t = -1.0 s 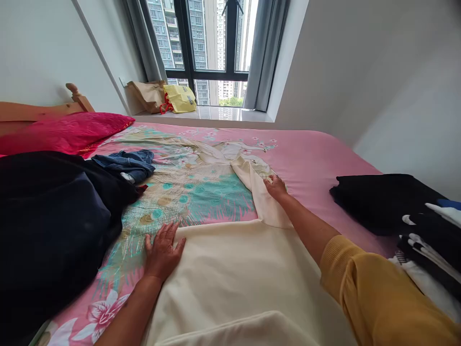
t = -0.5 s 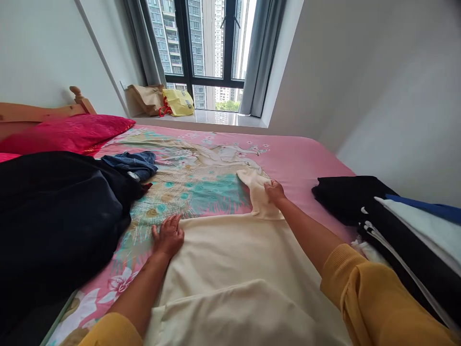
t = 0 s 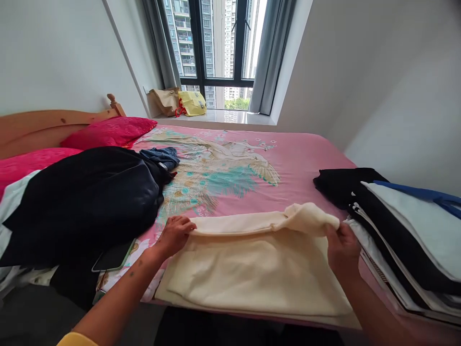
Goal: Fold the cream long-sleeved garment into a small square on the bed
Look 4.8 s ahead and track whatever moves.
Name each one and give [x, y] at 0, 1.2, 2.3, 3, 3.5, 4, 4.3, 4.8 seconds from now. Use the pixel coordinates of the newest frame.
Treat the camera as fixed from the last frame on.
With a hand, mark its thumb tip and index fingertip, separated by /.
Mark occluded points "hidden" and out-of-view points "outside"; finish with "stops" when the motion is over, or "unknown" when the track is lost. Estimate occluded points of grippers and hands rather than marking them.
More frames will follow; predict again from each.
cream long-sleeved sweatshirt: [256, 261] [266, 271] [268, 270] [262, 264] [258, 260] [255, 256] [251, 255] [254, 262]
left hand: [189, 230]/[197, 229] [194, 248]/[201, 242] [286, 264]/[274, 246] unknown
right hand: [324, 225]/[324, 224] [370, 269]/[366, 265] [327, 284]/[316, 270] unknown

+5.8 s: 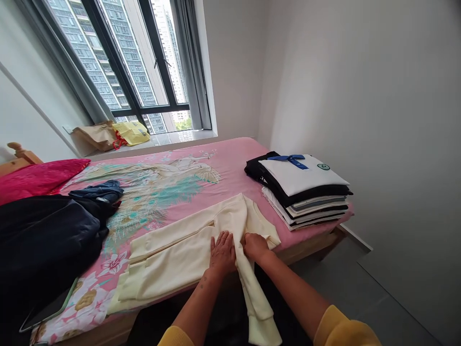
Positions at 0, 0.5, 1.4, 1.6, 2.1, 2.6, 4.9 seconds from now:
cream long-sleeved sweatshirt: [200, 255] [199, 255] [200, 256] [198, 256] [204, 252] [202, 261] [203, 243]
left hand: [232, 247]/[234, 235] [234, 248]/[236, 236] [231, 254]/[236, 235] [231, 253]/[235, 235] [228, 253]/[235, 237] [273, 344]/[276, 289] [198, 212]/[200, 221]
right hand: [246, 243]/[247, 244] [240, 238]/[242, 239] [264, 216]/[263, 220] [261, 248]/[269, 257] [282, 281]/[282, 287] [291, 298]/[283, 295] [264, 205]/[263, 205]

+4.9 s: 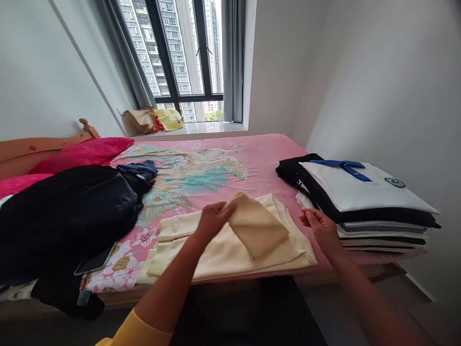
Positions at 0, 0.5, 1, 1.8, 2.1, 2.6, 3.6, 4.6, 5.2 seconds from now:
cream long-sleeved sweatshirt: [234, 240] [234, 242] [232, 243] [233, 240] [227, 240] [220, 244] [218, 244] [225, 245] [227, 247]
left hand: [233, 205]/[232, 215] [182, 228]/[179, 233] [173, 229]/[172, 233] [187, 229]/[192, 223] [199, 239]/[197, 228] [235, 226]/[240, 219] [239, 241]/[245, 222] [204, 231]/[201, 219] [161, 228]/[161, 222]
right hand: [306, 212]/[302, 212] [245, 242]/[244, 226] [240, 244]/[241, 228] [227, 238]/[223, 230] [231, 227]/[230, 225] [258, 191]/[254, 188] [264, 204]/[257, 198] [245, 210]/[254, 202] [250, 210]/[255, 201]

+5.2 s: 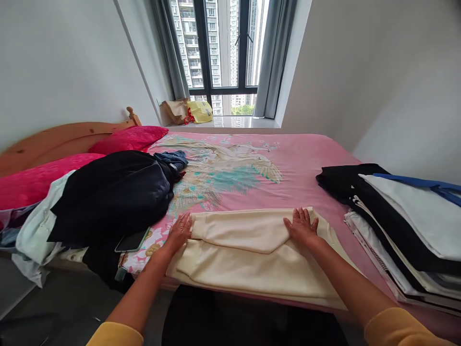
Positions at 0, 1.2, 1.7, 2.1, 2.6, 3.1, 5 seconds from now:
cream long-sleeved sweatshirt: [256, 255] [264, 255] [283, 254] [282, 255] [277, 254] [279, 256] [314, 242]
right hand: [285, 219]/[292, 209] [210, 225]/[207, 218] [240, 224]/[220, 219] [240, 221]/[226, 220] [216, 229]/[219, 217] [223, 229]/[229, 217] [369, 246]/[336, 238]

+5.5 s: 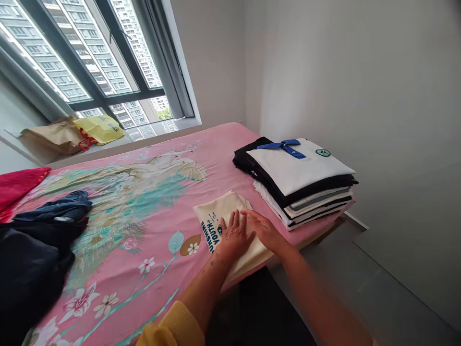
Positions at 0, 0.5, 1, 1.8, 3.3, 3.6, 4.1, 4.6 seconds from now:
cream long-sleeved sweatshirt: [232, 235] [230, 237] [232, 235] [231, 237] [231, 239] [202, 242] [188, 263] [194, 257]
left hand: [255, 231]/[246, 213] [223, 231]/[223, 221] [203, 238]/[196, 227] [218, 283]/[219, 258] unknown
right hand: [248, 214]/[240, 211] [234, 223]/[233, 211] [236, 223]/[235, 210] [237, 223]/[236, 211] [259, 240]/[261, 239] [235, 216]/[237, 210] [200, 235]/[197, 227] [197, 243]/[201, 226]

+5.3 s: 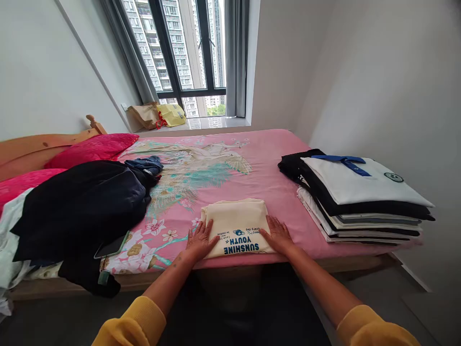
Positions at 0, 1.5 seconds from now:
cream long-sleeved sweatshirt: [236, 228] [280, 199]
left hand: [218, 236]/[212, 221] [279, 233]/[274, 208]
right hand: [261, 231]/[266, 217] [256, 205]/[258, 195]

